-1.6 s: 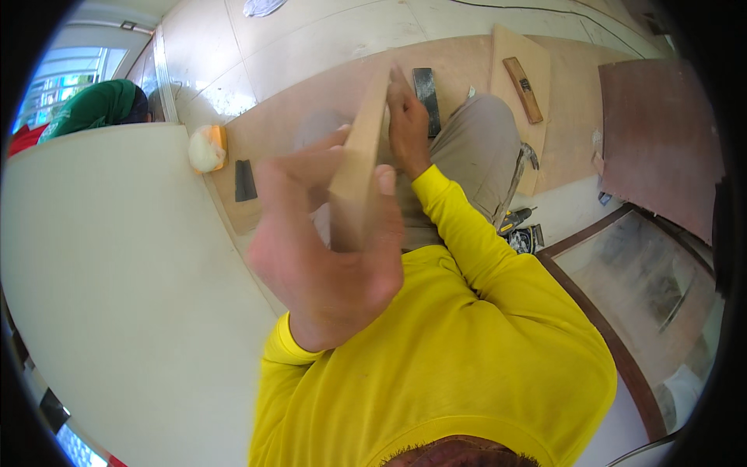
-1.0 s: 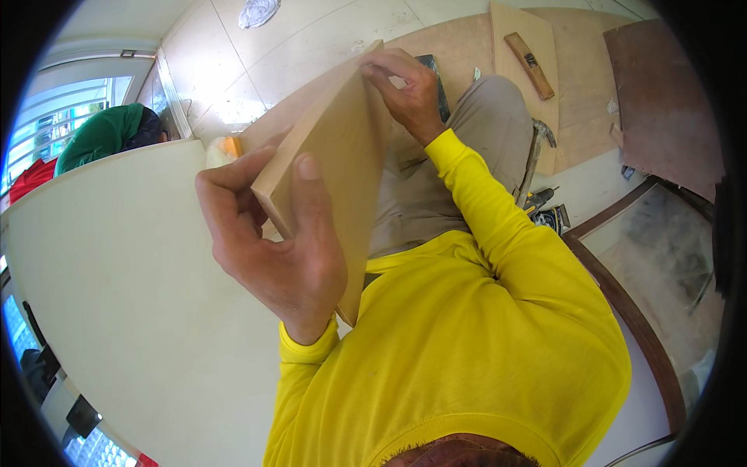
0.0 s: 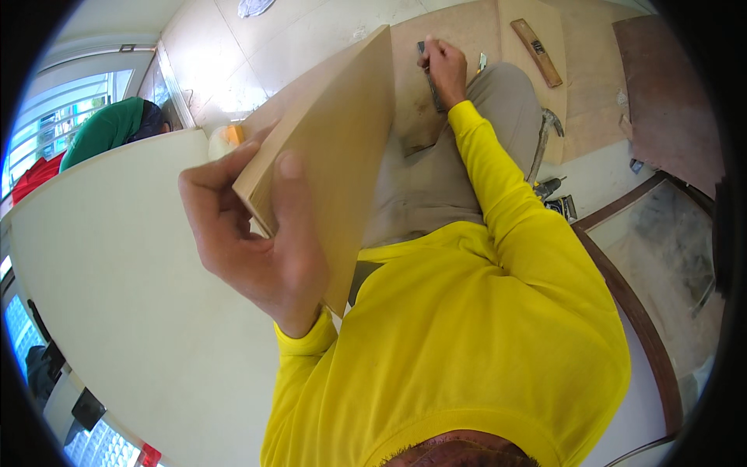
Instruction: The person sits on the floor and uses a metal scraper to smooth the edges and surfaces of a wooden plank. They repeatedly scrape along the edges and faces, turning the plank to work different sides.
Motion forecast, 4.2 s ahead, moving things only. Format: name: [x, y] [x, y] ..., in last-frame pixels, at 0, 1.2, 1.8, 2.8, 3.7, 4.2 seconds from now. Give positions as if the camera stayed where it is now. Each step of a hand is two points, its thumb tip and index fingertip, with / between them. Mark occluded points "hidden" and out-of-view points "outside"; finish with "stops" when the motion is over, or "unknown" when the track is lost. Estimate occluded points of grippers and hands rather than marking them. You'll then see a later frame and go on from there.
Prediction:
light wooden plank: [341, 152] [322, 165] [324, 163] [298, 163] [295, 159] [301, 157]
left hand: [281, 152]/[255, 156] [254, 161]/[231, 172] [258, 154]/[236, 163] [211, 170]/[201, 176] [206, 172]/[188, 176] [219, 177]/[195, 183]
right hand: [421, 43]/[416, 45] [380, 36]/[377, 31] [381, 35]/[378, 31] [369, 37]/[359, 36] [375, 42]/[364, 37] [381, 43]/[369, 39]

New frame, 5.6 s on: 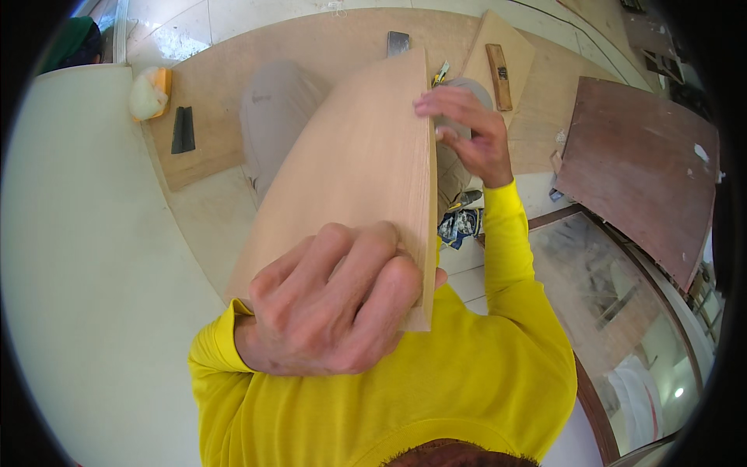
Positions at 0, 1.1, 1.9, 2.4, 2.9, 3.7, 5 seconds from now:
light wooden plank: [350, 181] [293, 90] [288, 103] [285, 110] [287, 108] [284, 106] [271, 98]
long dark scraper block: [398, 47] [396, 65] [381, 161] [365, 145] [357, 108] [349, 84] [366, 22]
left hand: [414, 281]/[384, 261] [302, 145]/[340, 118] [306, 154]/[313, 145] [304, 166]/[307, 164] [299, 168]/[305, 163] [292, 180]/[301, 168] [258, 193]/[266, 189]
right hand: [427, 133]/[419, 106] [386, 67]/[410, 50] [400, 210]/[402, 148] [388, 185]/[382, 136] [370, 144]/[365, 101] [358, 113]/[356, 78] [362, 34]/[368, 20]

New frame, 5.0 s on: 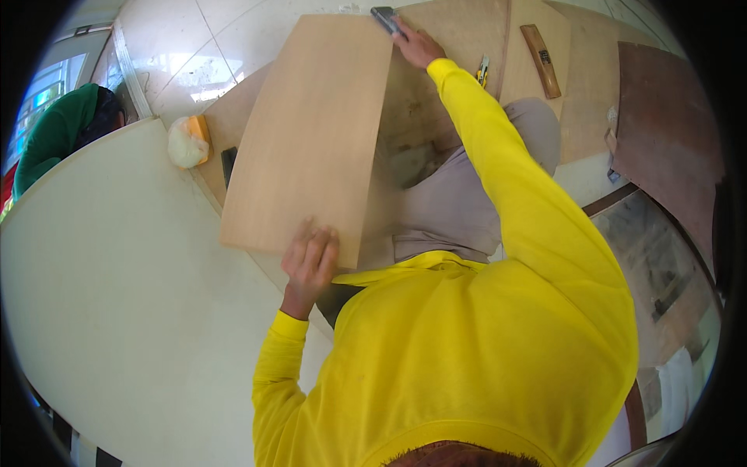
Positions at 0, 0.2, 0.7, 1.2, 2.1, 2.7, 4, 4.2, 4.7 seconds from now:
light wooden plank: [315, 138] [313, 134] [313, 128] [307, 131] [307, 126] [307, 129] [319, 123] stops
long dark scraper block: [389, 23] [387, 52] [389, 35] [386, 62] [446, 43] stops
left hand: [324, 233]/[332, 229] [323, 237]/[329, 234] [321, 235]/[325, 230] [317, 233]/[322, 227] [311, 229]/[320, 223] [312, 226]/[318, 219] [340, 229]/[345, 221] stops
right hand: [390, 38]/[390, 19] [393, 68]/[393, 44] [394, 48]/[394, 27] [396, 77]/[393, 52] [416, 46]/[414, 15] [400, 52]/[401, 55] [390, 33]/[394, 42] [392, 36]/[390, 40] [397, 27]/[392, 36]

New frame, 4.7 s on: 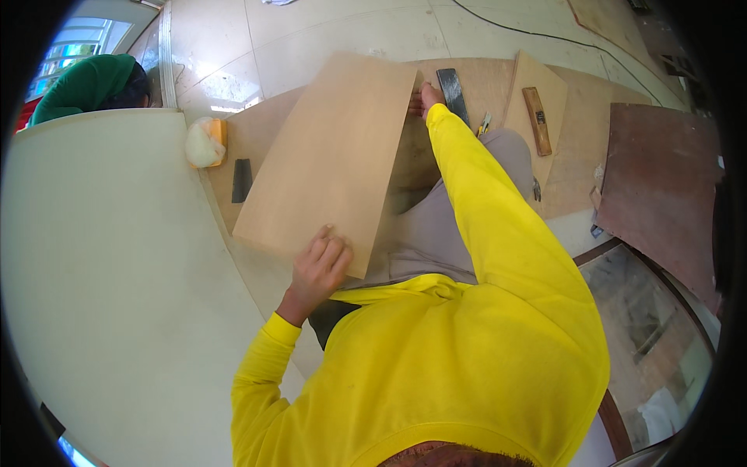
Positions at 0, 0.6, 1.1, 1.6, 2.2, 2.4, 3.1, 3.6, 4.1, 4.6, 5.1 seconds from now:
light wooden plank: [333, 161] [333, 162] [333, 162] [331, 161] [334, 161] [338, 158] [356, 142] [382, 130] [353, 126] [337, 157] [303, 179]
left hand: [339, 253]/[346, 245] [342, 253]/[348, 248] [343, 253]/[350, 248] [341, 243]/[349, 235] [341, 227]/[353, 220] [344, 223]/[357, 218] [362, 188]/[368, 183] [391, 164]/[391, 167] [361, 133]/[326, 144] [345, 158]/[303, 182] [300, 197]/[264, 194]
right hand: [414, 81]/[408, 89] [414, 79]/[414, 86] [416, 76]/[422, 83] [417, 101]/[403, 82] [404, 234]/[382, 221] [418, 240]/[403, 226] [424, 183]/[416, 159] [431, 182]/[436, 143] [414, 205]/[424, 147] [404, 148]/[399, 113] [439, 121]/[451, 94]

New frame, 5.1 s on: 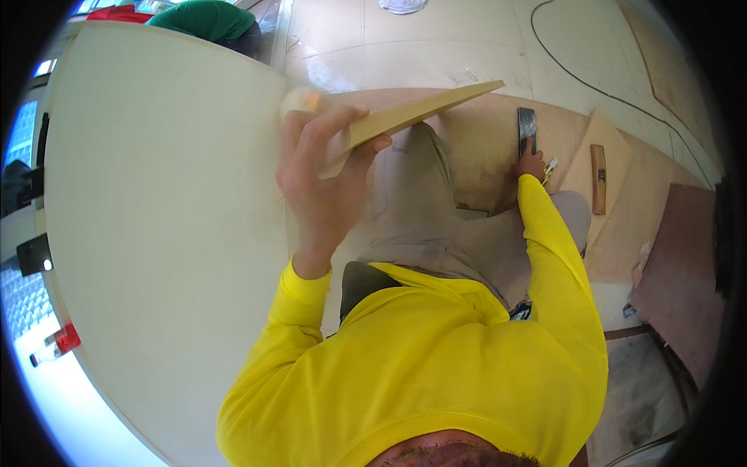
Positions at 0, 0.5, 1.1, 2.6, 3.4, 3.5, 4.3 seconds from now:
light wooden plank: [391, 120] [382, 129] [374, 148] [385, 171] [385, 172] [383, 173] [387, 179]
long dark scraper block: [526, 134] [517, 119] [412, 135] [447, 188] [444, 169] [451, 196] [455, 164]
left hand: [382, 139]/[360, 115] [392, 141]/[358, 118] [395, 158]/[368, 132] [385, 185]/[368, 168] [392, 189]/[343, 173] [390, 188]/[343, 174] [382, 197]/[361, 186]
right hand: [512, 160]/[529, 137] [538, 173]/[541, 115] [457, 185]/[444, 128] [491, 242]/[477, 187] [476, 208]/[465, 162] [504, 252]/[486, 204] [477, 199]/[481, 164]

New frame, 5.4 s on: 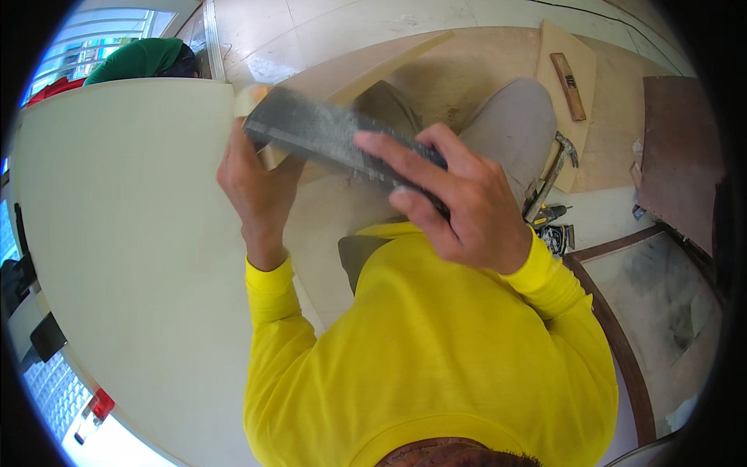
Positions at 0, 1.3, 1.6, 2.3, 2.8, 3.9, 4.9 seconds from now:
light wooden plank: [344, 93] [336, 58] [339, 64] [330, 111] [324, 123] [347, 130] [333, 137]
long dark scraper block: [344, 142] [499, 49] [496, 54] [490, 55] [488, 52] [447, 117] [383, 97]
left hand: [315, 129]/[278, 128] [311, 83]/[304, 53] [346, 73]/[329, 55] [398, 66]/[382, 51] [406, 66]/[390, 44] [354, 143]/[353, 130] [349, 160]/[351, 150]
right hand: [406, 183]/[382, 133] [504, 51]/[499, 50] [502, 57]/[497, 52] [496, 60]/[493, 51] [493, 60]/[491, 51] [491, 163]/[468, 116] [429, 125]/[403, 86]

